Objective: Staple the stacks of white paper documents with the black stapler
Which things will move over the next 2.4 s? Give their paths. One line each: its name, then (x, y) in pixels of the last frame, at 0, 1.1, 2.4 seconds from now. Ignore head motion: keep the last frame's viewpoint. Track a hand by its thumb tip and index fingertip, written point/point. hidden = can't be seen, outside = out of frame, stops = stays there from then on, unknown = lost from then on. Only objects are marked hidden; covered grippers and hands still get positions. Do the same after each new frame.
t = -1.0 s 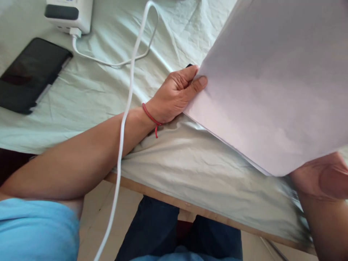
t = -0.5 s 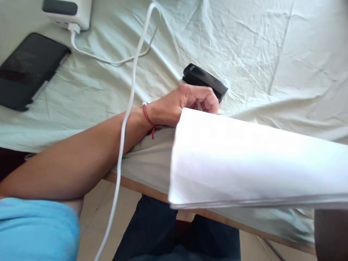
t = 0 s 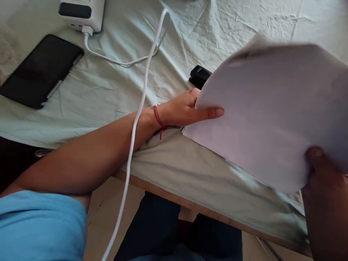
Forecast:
stack of white paper documents: (272, 116) (248, 161) (252, 151)
left hand: (225, 113)/(219, 115) (220, 121)/(208, 124) (213, 112)/(213, 113)

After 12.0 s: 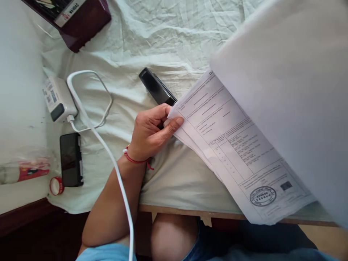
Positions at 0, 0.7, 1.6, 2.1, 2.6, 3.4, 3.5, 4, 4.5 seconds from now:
stack of white paper documents: (266, 120) (263, 119) (267, 130) (267, 134) stops
left hand: (187, 121)/(175, 129) (186, 119)/(177, 128) (186, 120)/(180, 125) (187, 125)/(177, 133) (184, 122)/(180, 129) (188, 124)/(183, 129) (186, 122)/(181, 129) (186, 123)/(185, 113) (186, 120)/(186, 127)

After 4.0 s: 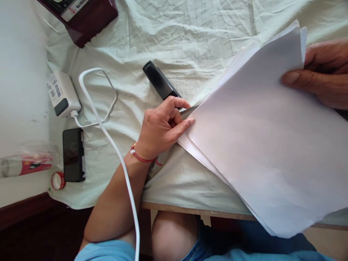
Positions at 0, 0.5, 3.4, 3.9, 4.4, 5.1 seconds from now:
stack of white paper documents: (275, 134) (273, 134) (273, 127) (273, 129) (265, 135) (260, 135)
black stapler: (162, 82) (162, 82) (162, 82) (162, 82) (162, 82) (157, 77)
left hand: (191, 121)/(190, 112) (192, 119)/(191, 125) (198, 129)/(187, 134) (192, 121)/(183, 132) (186, 110)/(183, 117) (190, 94)/(185, 94)

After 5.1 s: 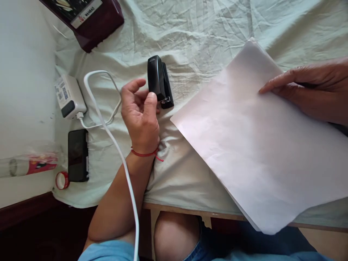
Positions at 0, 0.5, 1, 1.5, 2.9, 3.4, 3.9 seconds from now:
stack of white paper documents: (261, 138) (261, 138) (263, 139) (263, 144) hidden (265, 137) (270, 143)
black stapler: (160, 81) (165, 86) (170, 92) (173, 95) (171, 93) (172, 91) hidden
left hand: (191, 98)/(187, 97) (179, 104)/(165, 75) (191, 111)/(183, 92) (193, 117)/(176, 83) (183, 118)/(183, 89) (188, 117)/(190, 91) unknown

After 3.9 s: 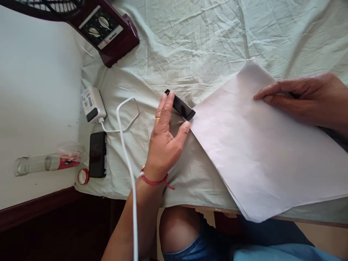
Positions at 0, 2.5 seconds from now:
stack of white paper documents: (266, 144) (258, 135)

